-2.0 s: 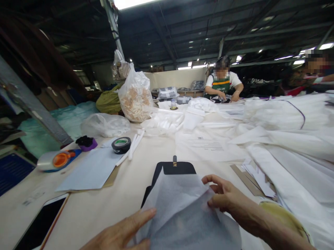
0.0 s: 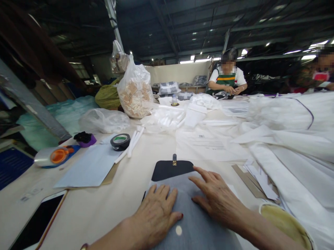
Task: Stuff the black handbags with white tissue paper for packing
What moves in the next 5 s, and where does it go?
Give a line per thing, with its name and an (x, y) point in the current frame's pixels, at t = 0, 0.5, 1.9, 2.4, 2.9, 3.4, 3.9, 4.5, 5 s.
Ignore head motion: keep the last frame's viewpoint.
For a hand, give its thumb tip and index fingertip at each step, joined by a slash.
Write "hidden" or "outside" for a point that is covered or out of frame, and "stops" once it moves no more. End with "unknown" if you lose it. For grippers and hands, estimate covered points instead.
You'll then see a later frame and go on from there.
white tissue paper sheet: (185, 217) (181, 218) (172, 207) (170, 205) (168, 202) (169, 210) (167, 210) (181, 202) (180, 200)
white rolled paper tube: (136, 141) (136, 141) (136, 141) (136, 141) (136, 140) (180, 184) (172, 187) (178, 187) (181, 185)
left hand: (180, 216)/(178, 193) (177, 207)/(176, 197) (167, 218)/(161, 193) (160, 164)/(162, 165) (136, 152)/(136, 150) (151, 184)/(163, 186) (150, 189)/(160, 190) (173, 196)/(175, 197) (176, 206)/(175, 198)
right hand: (198, 195)/(188, 180) (206, 206)/(187, 197) (184, 203)/(193, 202) unknown

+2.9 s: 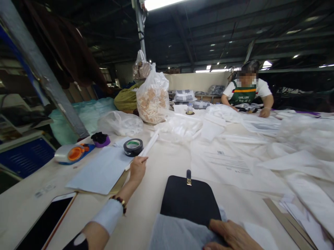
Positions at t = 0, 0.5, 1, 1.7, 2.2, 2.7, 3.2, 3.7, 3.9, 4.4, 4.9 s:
white tissue paper sheet: (183, 235) (184, 249) (182, 249) (200, 241) (198, 236) (199, 245) outside (195, 244) (194, 243) outside outside
white rolled paper tube: (149, 147) (200, 215) (191, 218) (197, 218) (201, 216) (198, 220) (191, 220) (194, 223) (191, 221) (185, 218) (188, 222)
left hand: (148, 160)/(147, 158) (163, 205)/(177, 210) (162, 213)/(174, 216) (189, 229)/(191, 230) (194, 245)/(191, 230) outside/(191, 231) (192, 248)/(186, 231) outside/(178, 226) outside/(178, 224) outside/(199, 226) outside/(208, 238)
right hand: (204, 243)/(215, 247) (205, 247)/(210, 237) outside/(206, 226) outside/(209, 231) outside/(203, 208) outside/(210, 231) (206, 246)/(209, 237) (205, 249)/(208, 238) outside/(208, 240) outside/(205, 237) (208, 243)/(203, 215)

